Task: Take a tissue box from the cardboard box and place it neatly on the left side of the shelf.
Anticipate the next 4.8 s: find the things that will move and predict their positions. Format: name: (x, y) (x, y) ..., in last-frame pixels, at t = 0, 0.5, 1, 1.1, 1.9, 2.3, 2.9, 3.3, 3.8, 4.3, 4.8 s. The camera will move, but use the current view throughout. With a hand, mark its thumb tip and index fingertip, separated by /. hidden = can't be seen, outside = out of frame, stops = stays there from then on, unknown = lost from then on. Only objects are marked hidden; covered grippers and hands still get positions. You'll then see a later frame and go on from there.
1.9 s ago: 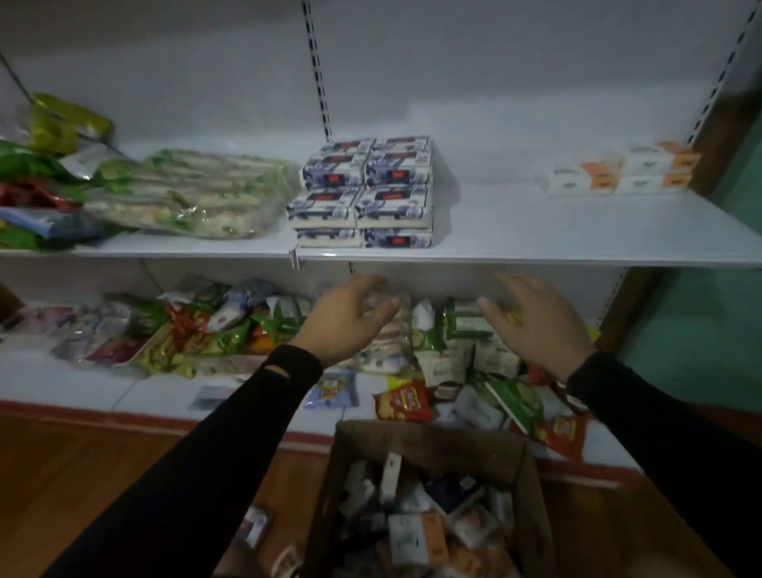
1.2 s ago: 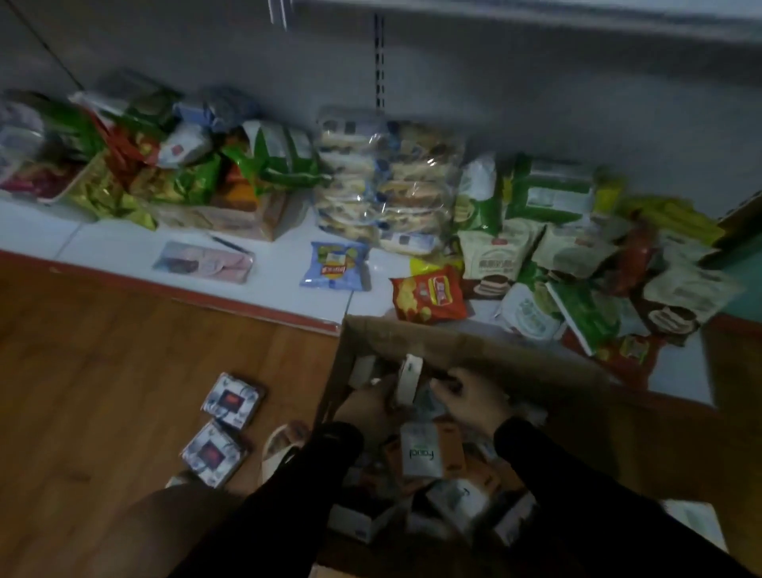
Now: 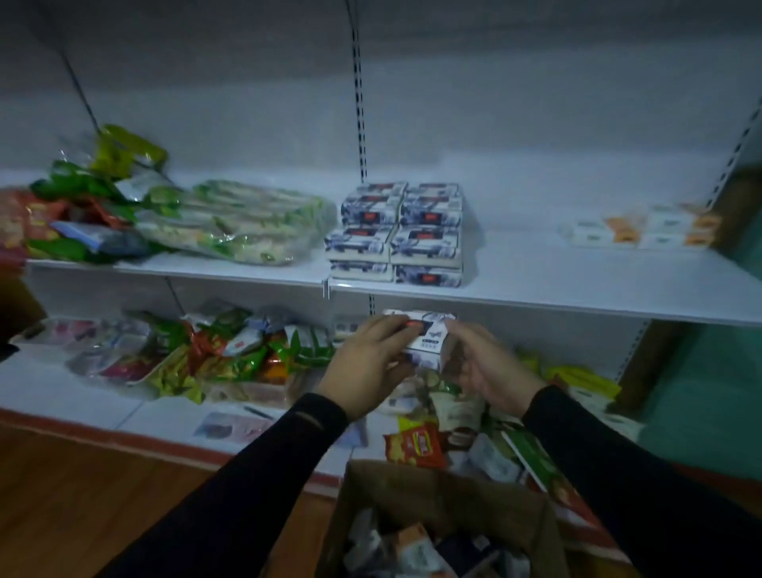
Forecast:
blue and white tissue pack: (421, 337) (374, 214) (365, 219) (367, 219) (357, 225) stops
blue and white tissue pack: (467, 552) (467, 552) (467, 552) (467, 552) (467, 552) (467, 552) (464, 543) (460, 533) (465, 417) (476, 289) (433, 223)
left hand: (412, 357)/(420, 324) (366, 234)/(367, 200) (369, 228)/(363, 209) (369, 226)/(364, 208) (395, 375)/(384, 347) (427, 503)/(414, 482) (466, 575)/(450, 555) (458, 559)/(448, 521) (447, 409)/(435, 366) (466, 313)/(474, 284) (430, 242)/(437, 206)
right hand: (438, 324)/(432, 336) (506, 274)/(523, 259) (501, 284)/(520, 267) (501, 285)/(519, 267) (498, 370)/(509, 344) (488, 512)/(495, 490) (481, 552)/(483, 542) (474, 520)/(474, 527) (491, 428)/(488, 413) (502, 279)/(485, 293) (528, 280)/(546, 266)

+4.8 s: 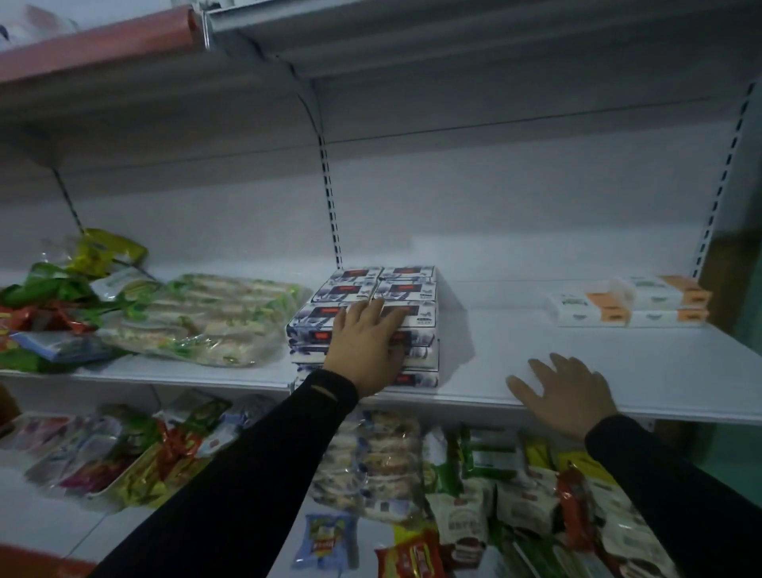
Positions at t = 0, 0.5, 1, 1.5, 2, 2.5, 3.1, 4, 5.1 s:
blue and white tissue pack: outside outside outside outside outside outside outside outside (413, 394)
left hand: (398, 343)/(404, 304) (408, 338)/(402, 306) (401, 441)/(383, 397) outside outside outside outside outside (391, 427)/(405, 376)
right hand: (511, 377)/(531, 356) (509, 380)/(530, 358) (513, 450)/(525, 415) outside outside outside outside outside (434, 372)/(432, 367)

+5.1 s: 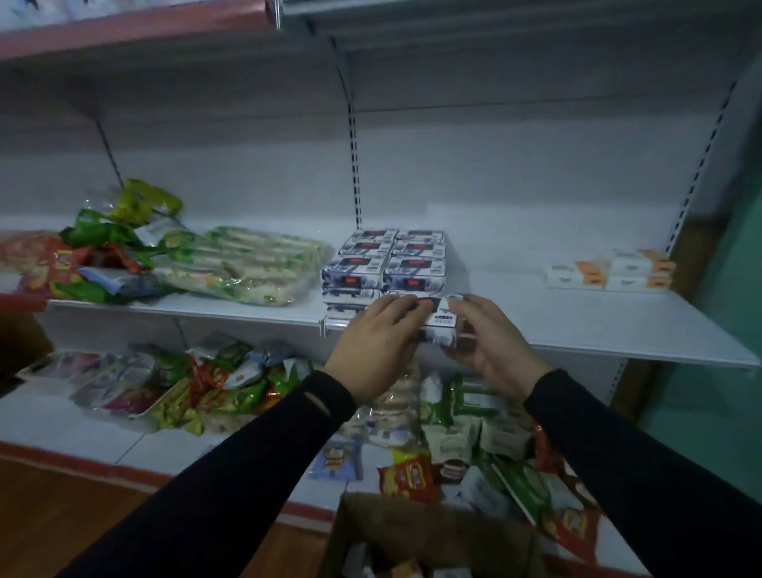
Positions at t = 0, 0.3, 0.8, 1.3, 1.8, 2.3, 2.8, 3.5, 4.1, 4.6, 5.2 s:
blue and white tissue pack: (429, 319) (390, 224) (378, 220) (379, 223) (381, 221) (372, 226) stops
blue and white tissue pack with dark back: hidden hidden hidden hidden hidden hidden outside outside (385, 570) (411, 456) (452, 311)
left hand: (415, 336)/(425, 303) (374, 237)/(380, 210) (378, 233)/(376, 211) (375, 228)/(378, 217) (383, 229)/(375, 212) (402, 271)/(388, 243) (405, 494)/(393, 463) outside outside/(369, 568) (387, 421)/(386, 408) (439, 331)/(446, 302)
right hand: (447, 300)/(445, 299) (478, 267)/(481, 271) (468, 312)/(486, 297) (467, 310)/(486, 295) (466, 310)/(486, 295) (482, 322)/(497, 307) (481, 501)/(487, 473) outside outside/(394, 576) (432, 441)/(431, 419) (478, 292)/(471, 302)

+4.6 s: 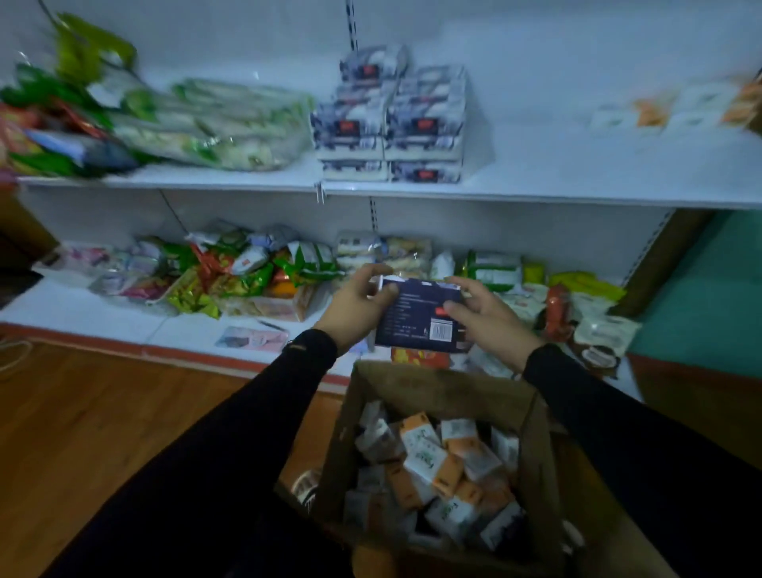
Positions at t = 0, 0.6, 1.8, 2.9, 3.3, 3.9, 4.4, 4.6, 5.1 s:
blue and white tissue pack with dark back: (420, 315) (475, 132) (439, 49) (435, 53) stops
blue and white tissue pack: (501, 526) (501, 526) (501, 526) (501, 526) (501, 526) (502, 513) (489, 500) (474, 436) (458, 322)
left hand: (394, 284)/(393, 272) (457, 167)/(466, 131) (434, 58)/(435, 43) (469, 171)/(458, 134) (457, 406)/(446, 384) (495, 514)/(490, 510) (489, 483)/(480, 477) (463, 432)/(461, 425) (420, 297)/(424, 277)
right hand: (443, 304)/(442, 283) (510, 115)/(500, 130) (521, 161)/(539, 145) (528, 246)/(538, 221) (503, 409)/(504, 382) (493, 454)/(488, 440) (494, 440)/(491, 428) (497, 420)/(501, 404) (476, 315)/(479, 277)

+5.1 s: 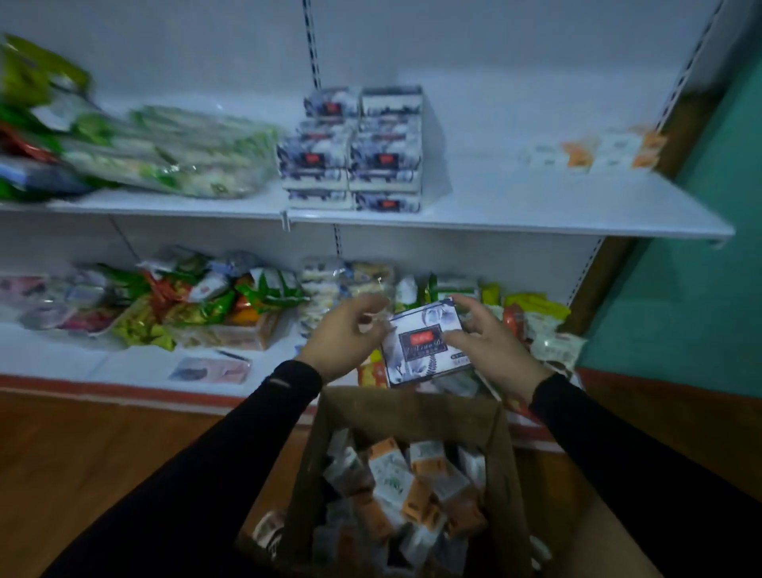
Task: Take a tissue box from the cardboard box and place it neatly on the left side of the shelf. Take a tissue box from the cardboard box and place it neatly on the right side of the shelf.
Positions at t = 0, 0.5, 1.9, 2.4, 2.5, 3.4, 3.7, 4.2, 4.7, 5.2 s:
blue and white tissue pack: (424, 342) (421, 179) (332, 106) (324, 112) stops
white and orange tissue pack: (401, 490) (401, 490) (401, 490) (401, 490) (401, 490) (405, 486) (408, 495) (421, 428) (517, 244) (596, 205)
left hand: (387, 320)/(390, 301) (412, 210)/(421, 171) (331, 107)/(320, 93) (327, 167)/(317, 143) (335, 198)/(326, 172) (392, 479)/(377, 471) (406, 487)/(388, 482) (400, 438)/(400, 404) (469, 260)/(467, 217) (514, 206)/(489, 206)
right hand: (440, 335)/(441, 299) (437, 171)/(442, 164) (446, 201)/(465, 187) (447, 224)/(460, 206) (451, 243)/(461, 220) (415, 482)/(423, 467) (403, 502)/(416, 496) (427, 449)/(434, 420) (550, 271)/(549, 241) (627, 217)/(614, 195)

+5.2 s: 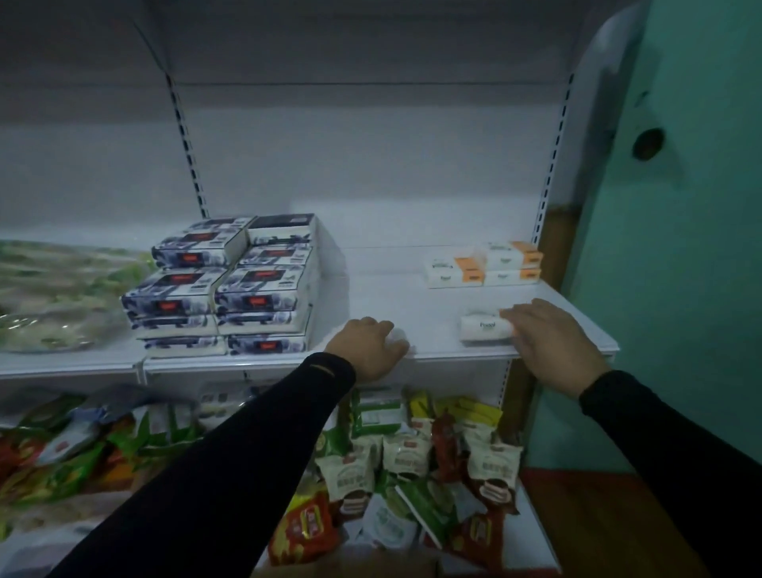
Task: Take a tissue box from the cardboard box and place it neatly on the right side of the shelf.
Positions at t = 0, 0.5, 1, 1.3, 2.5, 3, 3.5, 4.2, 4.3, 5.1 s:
white and orange tissue pack: (491, 325) (512, 302) (518, 283) (517, 281) hidden hidden hidden (528, 291) stops
white and orange tissue pack: outside outside outside outside outside outside outside (433, 406) (459, 377) (542, 313)
left hand: (406, 340)/(385, 336) (408, 332)/(386, 324) (407, 331)/(387, 320) (407, 330)/(387, 319) outside outside outside (399, 434)/(408, 388) (428, 402)/(434, 354) (422, 343)/(395, 327)
right hand: (520, 341)/(504, 318) (484, 315)/(491, 302) (492, 292)/(505, 282) (490, 288)/(504, 280) outside outside outside (457, 429)/(443, 377) (494, 393)/(474, 349) (528, 328)/(536, 310)

